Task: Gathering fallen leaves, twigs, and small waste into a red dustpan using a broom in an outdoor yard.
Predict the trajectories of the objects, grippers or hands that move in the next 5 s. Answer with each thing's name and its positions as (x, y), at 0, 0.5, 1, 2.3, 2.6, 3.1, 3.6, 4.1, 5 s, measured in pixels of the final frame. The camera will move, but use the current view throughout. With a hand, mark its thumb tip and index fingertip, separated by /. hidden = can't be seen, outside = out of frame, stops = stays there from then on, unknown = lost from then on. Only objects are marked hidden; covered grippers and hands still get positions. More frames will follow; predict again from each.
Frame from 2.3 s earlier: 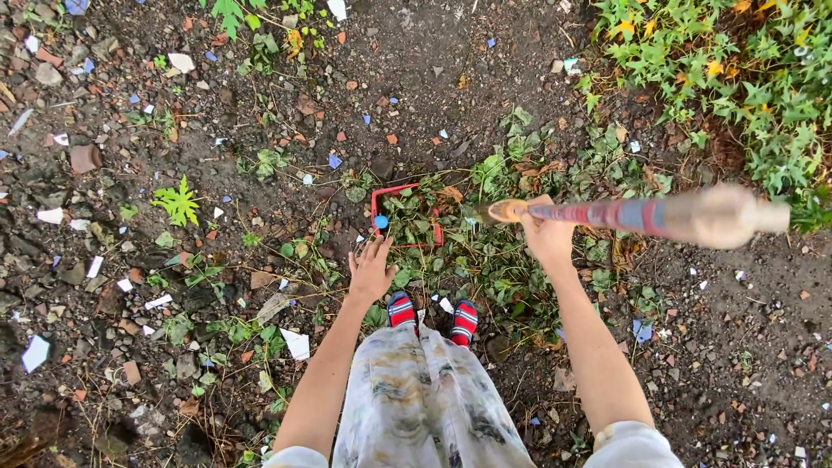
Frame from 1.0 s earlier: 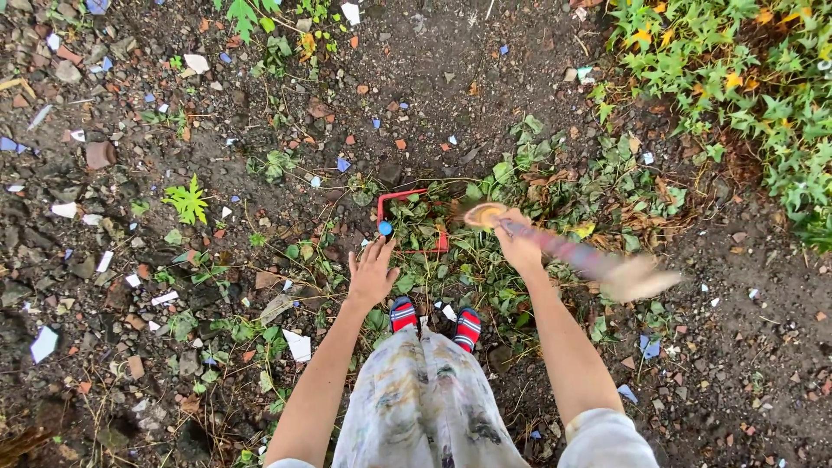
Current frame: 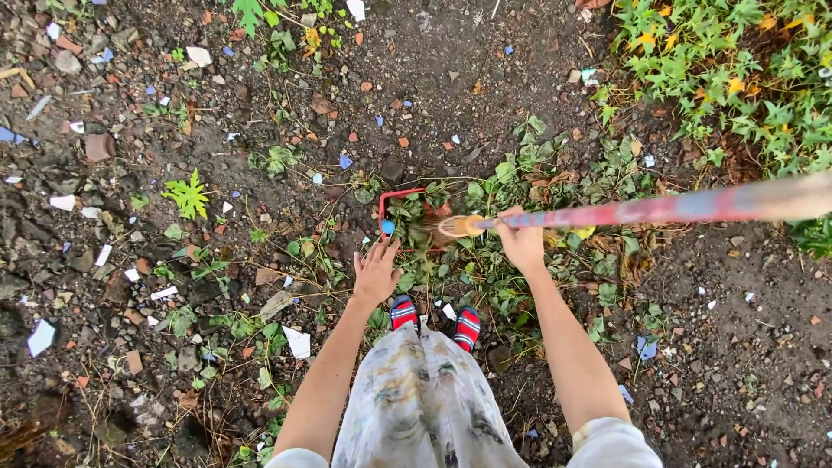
stick broom with red patterned handle: (517, 221) (559, 212) (525, 216) (501, 210) (505, 209) (535, 199) (512, 209) (540, 208) (536, 209)
red dustpan with blue handle: (412, 221) (412, 221) (405, 214) (382, 225) (382, 224) (380, 227) (380, 233) (384, 238) (388, 249)
bunch of leaves and twigs: (413, 218) (414, 218) (408, 212) (385, 222) (380, 218) (378, 221) (376, 230) (388, 235) (395, 238)
left hand: (399, 272)/(396, 241) (402, 269)/(400, 239) (380, 261)/(381, 233) (366, 252)/(368, 241) (366, 255)/(369, 233) (369, 261)/(364, 238) (374, 274)/(365, 247) (380, 272)/(372, 246) (386, 266)/(381, 237)
right hand: (492, 223)/(501, 224) (535, 214)/(541, 209) (508, 212)/(513, 207) (483, 204)/(487, 202) (490, 207)/(492, 204) (520, 198)/(524, 195) (499, 209)/(498, 206) (524, 206)/(527, 204) (516, 212)/(519, 212)

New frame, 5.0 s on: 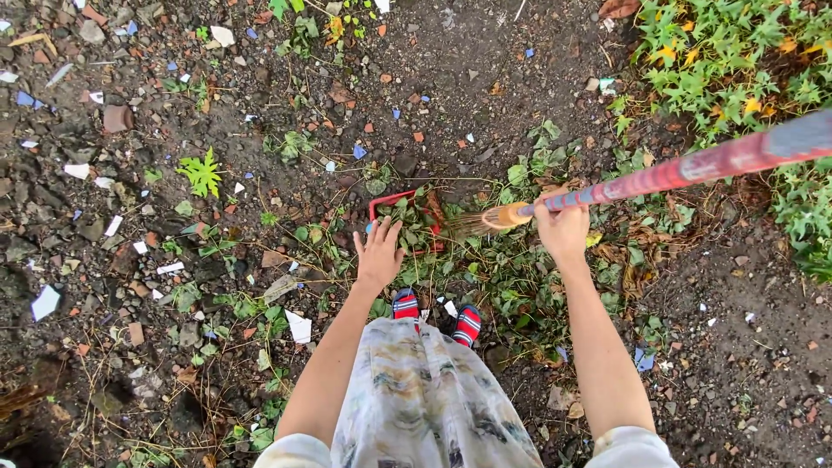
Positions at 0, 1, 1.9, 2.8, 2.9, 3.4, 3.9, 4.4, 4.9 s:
stick broom with red patterned handle: (556, 203) (542, 228) (513, 228) (505, 238) (507, 237) (539, 224) (507, 243) (537, 220) (522, 230)
bunch of leaves and twigs: (413, 222) (414, 236) stops
left hand: (400, 251)/(397, 221) (396, 250)/(393, 219) (386, 263)/(382, 234) (393, 262)/(393, 231) stops
right hand: (536, 205)/(539, 204) (522, 228)/(522, 225) (494, 226)/(494, 223) (487, 239)/(490, 237) (491, 233)/(491, 230) (519, 226)/(521, 224) (489, 236)/(491, 233) (518, 216)/(520, 214) (500, 225)/(506, 225)

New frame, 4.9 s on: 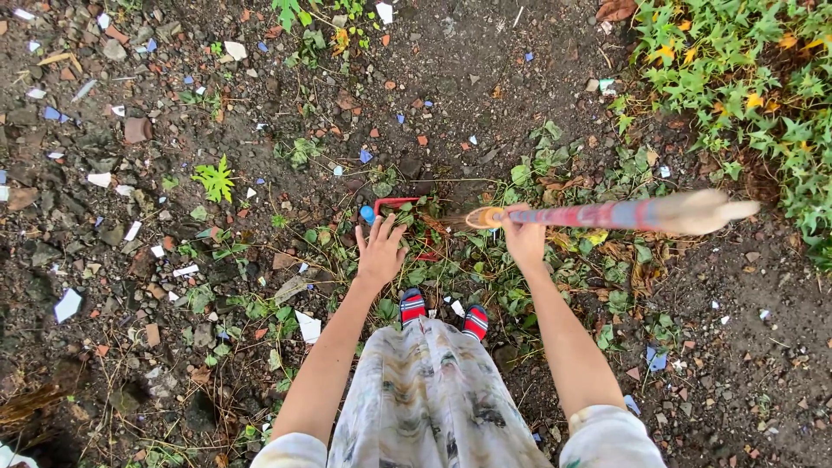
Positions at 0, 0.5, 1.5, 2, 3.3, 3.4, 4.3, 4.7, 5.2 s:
stick broom with red patterned handle: (523, 217) (546, 200) (591, 147) (552, 135) (319, 332) (305, 347) outside outside outside
left hand: (403, 249)/(403, 225) (404, 241)/(405, 217) (469, 210)/(466, 188) (462, 228)/(455, 207) (325, 445)/(280, 445) (314, 466)/(280, 467) outside outside outside
right hand: (500, 213)/(506, 213) (526, 204)/(527, 202) (599, 152)/(608, 173) (568, 163)/(579, 166) (340, 398)/(340, 388) (336, 414)/(336, 404) (369, 443)/(348, 427) (368, 425)/(350, 408) (361, 425)/(318, 414)

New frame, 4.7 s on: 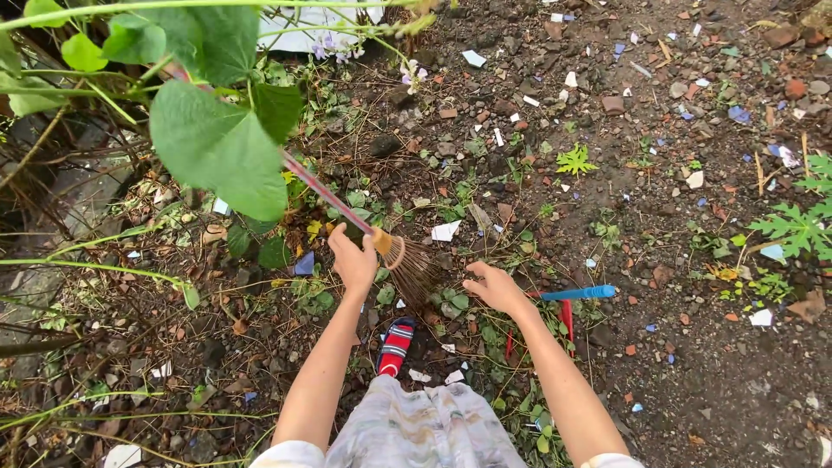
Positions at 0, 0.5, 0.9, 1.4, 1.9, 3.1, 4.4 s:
stick broom with red patterned handle: (341, 208) (318, 208) stops
red dustpan with blue handle: (539, 326) (539, 326) (539, 326) (539, 326) (539, 326) (539, 331) (569, 369)
bunch of leaves and twigs: (539, 337) (539, 337) (539, 337) (539, 337) (539, 337) (532, 335) (565, 369)
left hand: (365, 235)/(340, 224) (423, 258)/(415, 219) (458, 267)/(461, 231) (527, 279)/(548, 250) (567, 292)/(590, 271) (543, 290)/(553, 272) (638, 355)/(653, 336)
right hand: (463, 283)/(468, 267) (466, 277)/(476, 241) (492, 285)/(506, 256) (564, 311)/(594, 295) (604, 330)/(641, 327) (562, 302)/(580, 300) (686, 368)/(697, 346)

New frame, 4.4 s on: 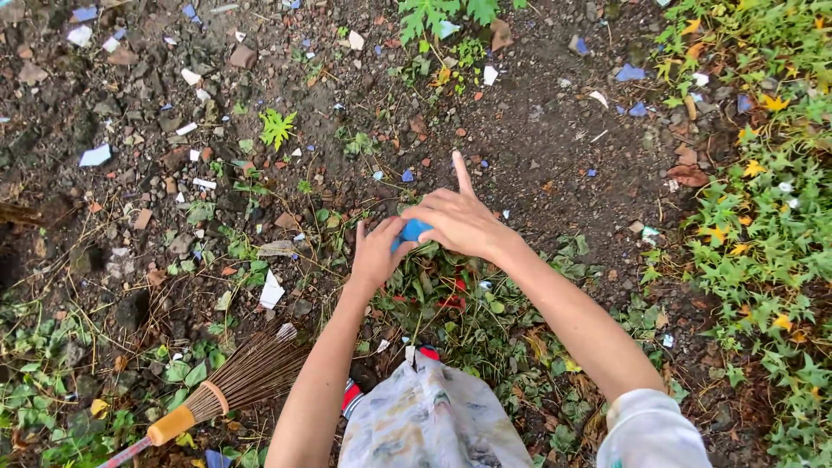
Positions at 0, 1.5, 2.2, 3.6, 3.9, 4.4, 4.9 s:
red dustpan with blue handle: (432, 270) (438, 178) (388, 211) (382, 181) (382, 166) (379, 153) (355, 91)
bunch of leaves and twigs: (429, 276) (450, 179) (392, 212) (380, 178) (373, 161) (365, 143) (337, 72)
left hand: (415, 245)/(406, 220) (375, 201)/(355, 196) (323, 233)/(299, 232) (362, 249)/(356, 233) (325, 235)/(323, 219) (290, 226)/(283, 202) (287, 161)/(279, 135)
right hand: (421, 239)/(408, 216) (489, 253)/(496, 216) (399, 265)/(393, 229) (414, 240)/(408, 222) (400, 225)/(399, 209) (379, 202)/(381, 180) (365, 136)/(366, 121)

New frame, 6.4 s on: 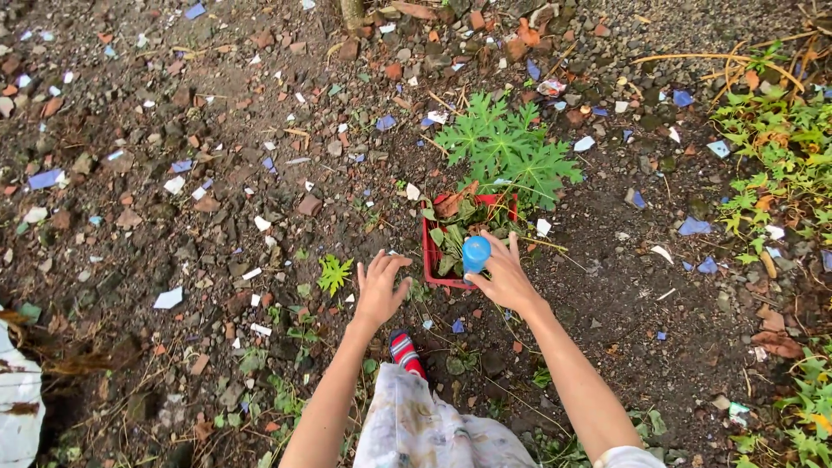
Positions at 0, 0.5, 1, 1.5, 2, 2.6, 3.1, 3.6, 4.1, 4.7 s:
red dustpan with blue handle: (467, 239) (432, 189) (360, 129) (295, 94) (266, 65) (262, 5) outside outside outside outside
bunch of leaves and twigs: (463, 229) (429, 180) (357, 120) (293, 85) (262, 57) outside outside outside outside outside
left hand: (408, 281)/(408, 261) (389, 221)/(388, 204) (331, 156)/(329, 141) (280, 142)/(275, 126) (245, 109)/(239, 94) (233, 47)/(229, 36) (232, 27)/(229, 17) (210, 6)/outside outside outside
right hand: (467, 278)/(471, 271) (434, 224)/(433, 205) (369, 159)/(370, 148) (313, 131)/(311, 120) (282, 94)/(280, 85) (273, 32)/(271, 25) (270, 16)/(269, 5) outside outside outside

